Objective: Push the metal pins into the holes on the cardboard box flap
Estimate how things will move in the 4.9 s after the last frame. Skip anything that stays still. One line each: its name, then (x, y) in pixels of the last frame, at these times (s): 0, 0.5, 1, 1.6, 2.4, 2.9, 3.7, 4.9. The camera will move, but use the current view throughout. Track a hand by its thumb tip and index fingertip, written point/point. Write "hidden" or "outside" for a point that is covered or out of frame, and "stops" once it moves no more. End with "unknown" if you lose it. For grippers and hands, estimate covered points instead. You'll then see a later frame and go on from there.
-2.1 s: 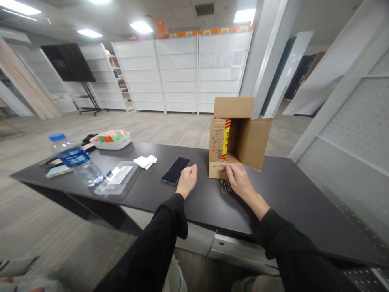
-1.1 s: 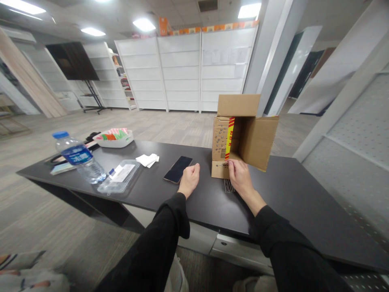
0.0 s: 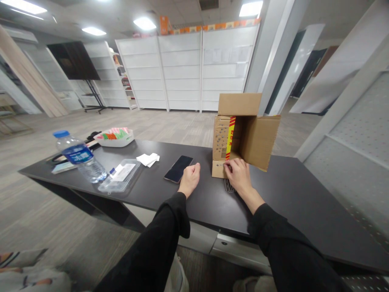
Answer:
thin metal pin: hidden (225, 185) (225, 185) (225, 185) (224, 186) (224, 182) (229, 162) (225, 165)
right hand: (226, 165)/(225, 166) (232, 166)/(229, 167) (229, 188)/(227, 184) (227, 192)/(225, 187) (225, 191)/(223, 187) (226, 184)/(223, 184) (234, 162)/(229, 162) (226, 165)/(226, 166)

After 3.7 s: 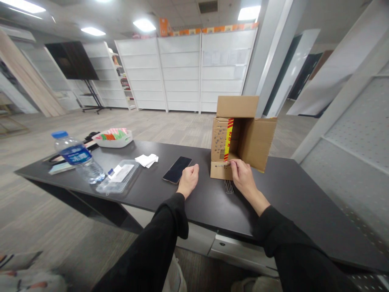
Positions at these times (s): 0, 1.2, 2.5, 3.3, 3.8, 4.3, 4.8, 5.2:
right hand: (232, 163)/(227, 163) (225, 166)/(224, 167) (228, 189)/(226, 186) (226, 192)/(222, 187) (225, 192)/(221, 187) (224, 193)/(221, 187) (225, 189)/(221, 186) (228, 182)/(225, 184)

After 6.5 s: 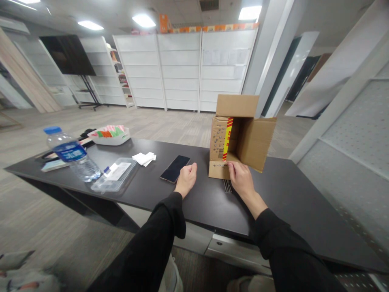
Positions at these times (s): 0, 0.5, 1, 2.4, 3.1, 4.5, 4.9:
right hand: (230, 165)/(226, 165) (226, 164)/(224, 164) (225, 165)/(224, 166) (234, 171)/(233, 173) (228, 186)/(224, 186) (222, 193)/(220, 187) (221, 193)/(220, 188)

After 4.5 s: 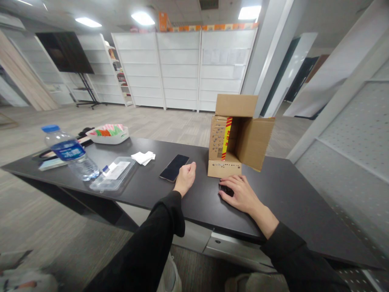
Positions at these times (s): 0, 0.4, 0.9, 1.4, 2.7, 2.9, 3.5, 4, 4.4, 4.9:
thin metal pin: (219, 186) (220, 186) (220, 186) (219, 185) (229, 169) (226, 164) stops
right hand: (221, 192)/(219, 186) (220, 191)/(219, 187) (220, 191)/(219, 187) (221, 188)/(219, 187) (234, 168)/(229, 171) (232, 163)/(227, 165) (233, 163)/(227, 163) (231, 164)/(226, 163) (227, 165)/(224, 164) (227, 164)/(225, 165)

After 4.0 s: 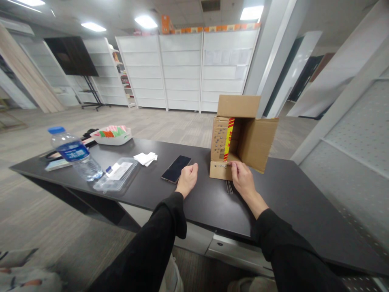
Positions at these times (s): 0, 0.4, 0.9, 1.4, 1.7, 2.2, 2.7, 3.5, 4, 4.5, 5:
right hand: (233, 165)/(228, 164) (229, 166)/(226, 165) (230, 165)/(228, 166) (228, 166)/(228, 167) (228, 166)/(228, 167) (229, 167)/(228, 169) (233, 167)/(232, 167) (231, 189)/(227, 186) (229, 192)/(225, 187) stops

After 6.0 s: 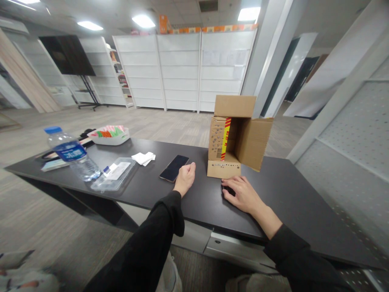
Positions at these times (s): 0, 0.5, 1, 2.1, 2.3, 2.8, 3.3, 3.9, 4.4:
thin metal pin: (222, 186) (221, 185) (223, 183) (231, 163) (230, 163) (230, 163) (226, 163) stops
right hand: (224, 191)/(221, 187) (224, 189)/(221, 187) (226, 184)/(222, 184) (236, 161)/(231, 161) (236, 162)/(231, 162) (235, 162)/(230, 163) (229, 164)/(226, 164) stops

